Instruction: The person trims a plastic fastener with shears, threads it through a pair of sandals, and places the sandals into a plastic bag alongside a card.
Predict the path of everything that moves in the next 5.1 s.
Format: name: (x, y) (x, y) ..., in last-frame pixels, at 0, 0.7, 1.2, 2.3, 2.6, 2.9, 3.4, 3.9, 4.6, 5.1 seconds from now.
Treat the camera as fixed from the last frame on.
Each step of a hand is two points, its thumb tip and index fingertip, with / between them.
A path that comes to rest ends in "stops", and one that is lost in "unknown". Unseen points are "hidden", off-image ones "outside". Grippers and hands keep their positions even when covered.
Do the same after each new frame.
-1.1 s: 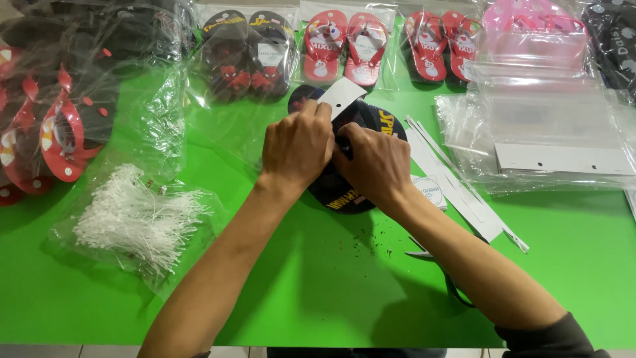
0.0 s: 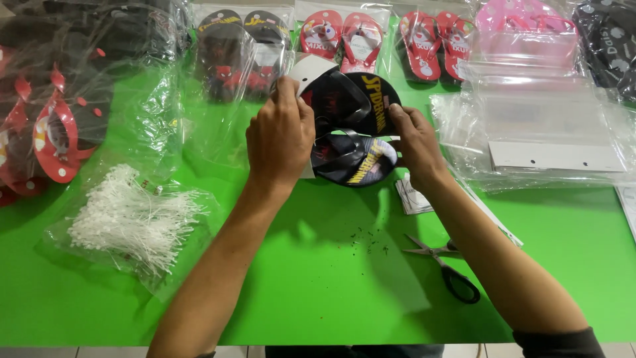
pair of black Spider-Man sandals: (348, 127) (348, 122) (356, 113) (366, 77) (358, 75) (353, 76) (357, 74) (365, 86) (349, 104) (346, 99)
clear plastic bag with white header: (253, 111) (268, 103) (297, 83) (303, 43) (294, 42) (293, 42) (289, 41) (304, 54) (291, 79) (293, 63)
left hand: (299, 102)/(298, 93) (334, 110)/(335, 93) (342, 121)/(334, 99) (267, 83)/(270, 80) (315, 83)/(319, 81) (320, 90)/(325, 87) (310, 121)/(244, 92) (321, 123)/(304, 122) (345, 148)/(313, 142) (338, 90)/(326, 68)
right hand: (394, 106)/(390, 111) (395, 84)/(388, 96) (418, 82)/(402, 96) (452, 71)/(423, 71) (443, 82)/(420, 74) (441, 79)/(415, 76) (449, 79)/(431, 74) (432, 85)/(408, 89) (413, 90)/(395, 99) (387, 109)/(379, 103)

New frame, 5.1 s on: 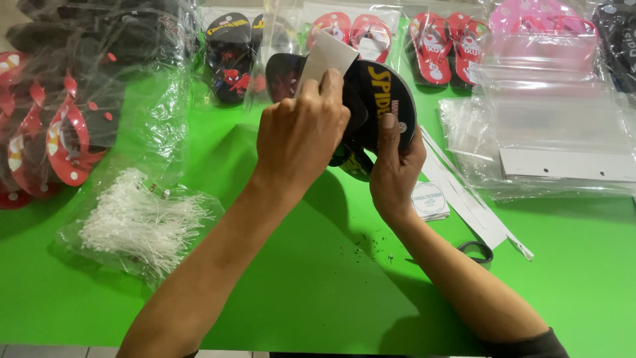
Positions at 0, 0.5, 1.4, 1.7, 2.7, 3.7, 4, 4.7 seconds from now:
pair of black Spider-Man sandals: (350, 107) (345, 101) (354, 103) (316, 135) (295, 138) (280, 134) (281, 128) (275, 131)
clear plastic bag with white header: (296, 72) (321, 76) (320, 86) (285, 120) (272, 116) (261, 115) (260, 114) (254, 116)
left hand: (342, 98)/(330, 77) (363, 135)/(362, 125) (370, 150)/(374, 157) (361, 135)/(357, 149) (311, 171)/(306, 162) (301, 165)/(297, 175) (314, 170)/(309, 179) (309, 157)/(311, 149)
right hand: (391, 119)/(384, 111) (392, 115)/(384, 123) (418, 106)/(402, 115) (368, 128)/(364, 138) (364, 159)/(353, 149) (324, 182)/(326, 175) (327, 182)/(337, 188) (334, 167)/(334, 171)

